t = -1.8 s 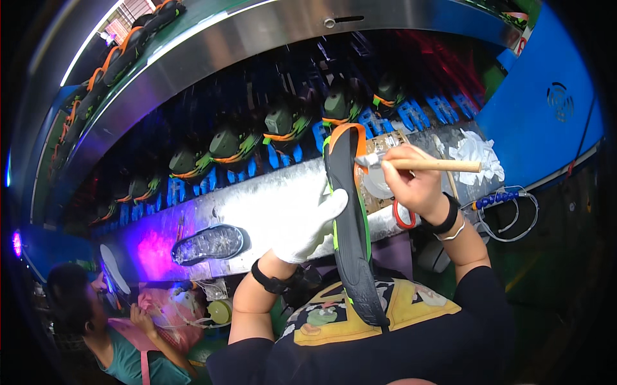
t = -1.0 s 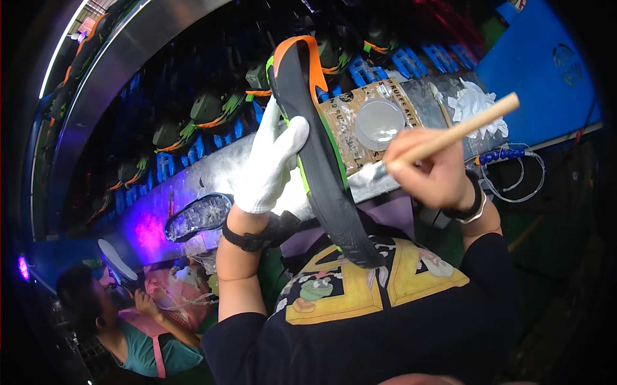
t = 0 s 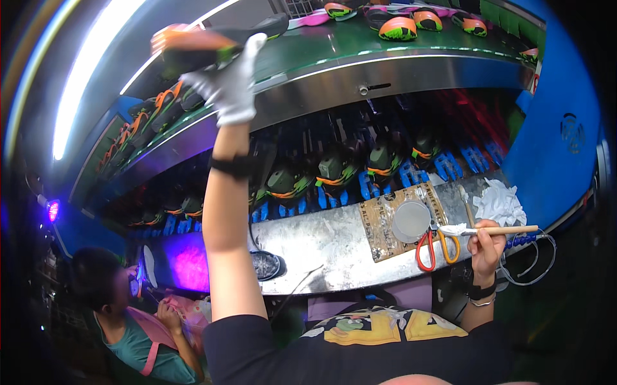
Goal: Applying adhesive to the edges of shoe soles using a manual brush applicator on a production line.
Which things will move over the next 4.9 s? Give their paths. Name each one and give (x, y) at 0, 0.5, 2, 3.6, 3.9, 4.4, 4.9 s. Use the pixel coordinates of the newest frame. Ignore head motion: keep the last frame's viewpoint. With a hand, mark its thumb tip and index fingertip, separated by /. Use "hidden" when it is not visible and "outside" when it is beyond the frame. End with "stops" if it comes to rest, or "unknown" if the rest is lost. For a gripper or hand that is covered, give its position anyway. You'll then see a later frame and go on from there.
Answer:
wooden-handled adhesive brush: (489, 230) (485, 228) (478, 220) (456, 211) (440, 234) (411, 245) (414, 220)
black sole with orange-green trim: (217, 43) (283, 59) hidden hidden hidden hidden hidden
black sole with orange-green trim: hidden (199, 84) (199, 84) (244, 187) (319, 192) (323, 175) (325, 189)
left hand: (266, 40)/(208, 44) (263, 87)/(258, 90) (205, 141)/(157, 148) (186, 179)/(248, 138) (317, 223)/(328, 192) (339, 224)/(323, 177) (314, 195)/(334, 183)
right hand: (481, 230)/(477, 224) (475, 230)/(473, 223) (467, 223)/(464, 218) (431, 218)/(431, 214) (414, 242)/(411, 234) (386, 256)/(384, 249) (388, 230)/(387, 225)

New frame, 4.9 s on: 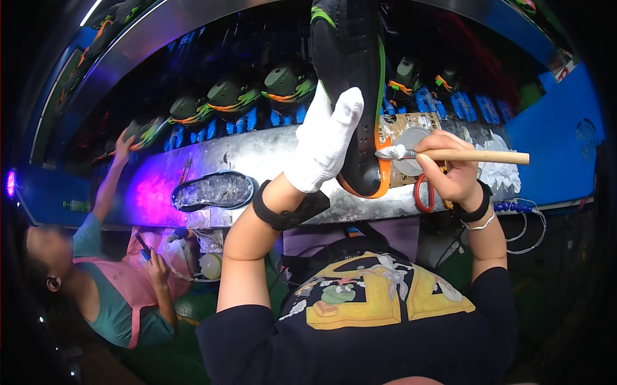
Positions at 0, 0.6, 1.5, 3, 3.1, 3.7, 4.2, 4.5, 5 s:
wooden-handled adhesive brush: (452, 155) (456, 153) (477, 171) (491, 180) (492, 179) (489, 173) (457, 154) (455, 145) (479, 169)
black sole with orange-green trim: (355, 91) (364, 100) (399, 112) outside outside hidden hidden hidden hidden
black sole with orange-green trim: outside outside outside outside outside (191, 7) (312, 187) (280, 129) (310, 66)
left hand: (344, 96)/(360, 88) (362, 95)/(364, 84) (409, 111)/(402, 97) (151, 33)/(103, 58) (158, 26)/(107, 47) (91, 43)/outside (283, 154)/(336, 157) (205, 101)/(300, 80) (217, 74)/(311, 39)
right hand: (419, 158)/(420, 152) (420, 144)/(420, 140) (447, 158)/(448, 151) (474, 175)/(477, 168) (475, 175)/(477, 168) (463, 164)/(465, 160) (437, 155)/(437, 153) (435, 150)/(435, 149) (443, 167)/(444, 156)

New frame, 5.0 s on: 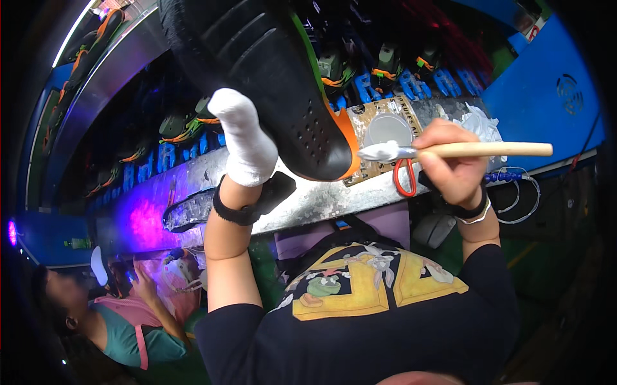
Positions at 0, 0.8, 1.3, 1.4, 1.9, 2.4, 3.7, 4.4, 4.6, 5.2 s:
wooden-handled adhesive brush: (455, 150) (434, 140) (429, 163) (425, 167) (426, 145) (447, 106) (497, 187) (477, 159) (470, 160) (471, 153)
black sole with orange-green trim: (270, 82) (309, 99) (314, 106) (314, 105) (320, 108) (341, 117) hidden hidden hidden hidden
left hand: (186, 107)/(270, 50) (250, 70)/(313, 44) (279, 64)/(317, 55) (286, 67)/(311, 52) (297, 63)/(315, 60) (332, 72)/(353, 77) outside outside outside (150, 21)/(161, 14)
right hand: (418, 153)/(418, 142) (393, 150)/(393, 144) (387, 165)/(384, 164) (384, 170)/(380, 168) (380, 146)/(379, 145) (403, 92)/(404, 85) (483, 178)/(485, 171) (460, 156)/(460, 151) (454, 157)/(456, 150) (445, 148)/(447, 142)

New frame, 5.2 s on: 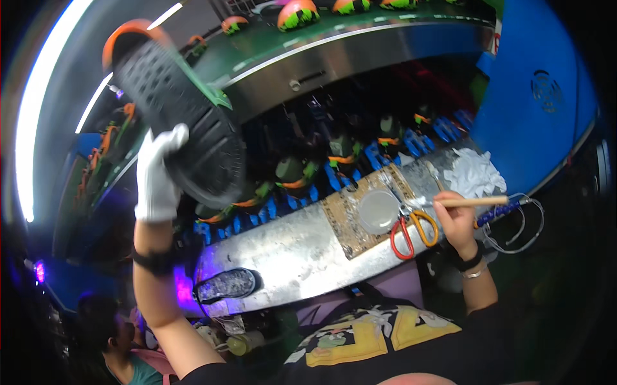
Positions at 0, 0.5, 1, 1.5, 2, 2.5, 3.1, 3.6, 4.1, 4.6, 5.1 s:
wooden-handled adhesive brush: (460, 202) (422, 190) (421, 188) (389, 199) (379, 207) (385, 207) (375, 211) (376, 240) (382, 273) (377, 188) (423, 204)
black sole with orange-green trim: (178, 114) (237, 245) (262, 260) (309, 287) (310, 294) (314, 288) (320, 277) (312, 269) (300, 262) (310, 268) (230, 224)
left hand: (176, 142)/(182, 134) (231, 257)/(239, 213) (235, 248)/(259, 234) (280, 255)/(306, 247) (285, 251)/(307, 241) (286, 246)/(304, 235) (294, 243)/(305, 232) (294, 241)/(304, 220) (286, 234)/(289, 205) (294, 244)/(295, 213) (185, 211)/(200, 192)
right hand: (435, 205)/(435, 199) (401, 201)/(401, 197) (399, 198)/(399, 194) (361, 211)/(359, 207) (349, 216)/(346, 214) (359, 220)/(357, 216) (347, 216)/(347, 216) (343, 247)/(340, 247) (349, 282)/(348, 283) (348, 198)/(346, 193) (408, 210)/(403, 201)

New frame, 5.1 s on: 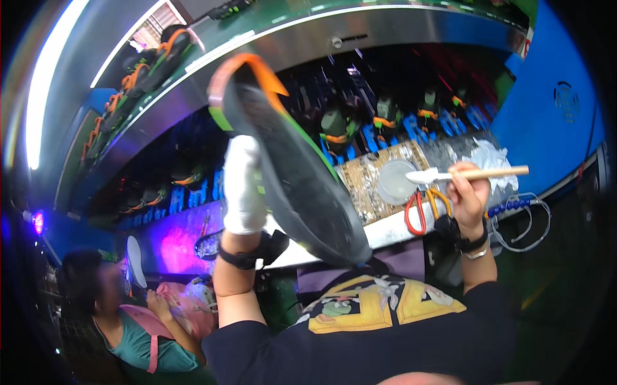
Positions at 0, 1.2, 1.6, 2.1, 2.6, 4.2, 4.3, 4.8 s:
wooden-handled adhesive brush: (468, 174) (467, 178) (475, 175) (478, 168) (474, 175) (438, 167) (419, 172) (410, 165)
black sole with orange-green trim: (284, 164) (262, 2) outside hidden hidden hidden hidden hidden
black sole with orange-green trim: hidden hidden hidden (234, 0) (204, 41) (315, 251) (326, 257) (332, 267)
left hand: (236, 143)/(252, 127) (262, 9)/(237, 19) outside (229, 17)/(224, 13) (219, 27)/(190, 40) (287, 204)/(314, 196) (305, 206)/(326, 198) (315, 213)/(331, 206)
right hand: (454, 177)/(450, 168) (455, 179)/(452, 174) (463, 173)/(461, 171) (466, 166)/(464, 164) (465, 175)/(462, 172) (413, 176)/(410, 168) (388, 185)/(385, 176) (381, 180)/(376, 174)

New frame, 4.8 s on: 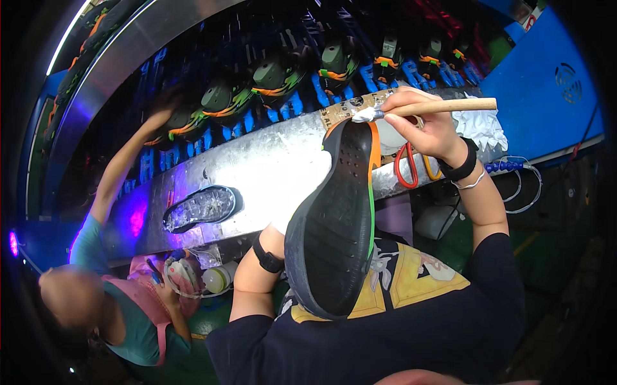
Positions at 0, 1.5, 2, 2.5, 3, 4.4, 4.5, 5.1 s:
wooden-handled adhesive brush: (425, 108) (414, 135) (427, 177) (422, 96) (471, 136) (464, 138) (466, 138) (459, 131)
black sole with orange-green trim: (335, 218) (342, 191) (325, 169) (334, 188) (156, 98) hidden hidden hidden
left hand: (316, 154)/(330, 148) (332, 153)/(334, 152) (311, 125)/(321, 118) (321, 144)/(330, 130) (78, 104)/(123, 51) outside outside (130, 12)/(114, 15)
right hand: (391, 120)/(387, 113) (376, 147)/(376, 146) (384, 196)/(385, 192) (391, 99)/(386, 89) (459, 135)/(456, 127) (448, 133)/(445, 129) (450, 134)/(448, 131) (445, 131)/(441, 127)

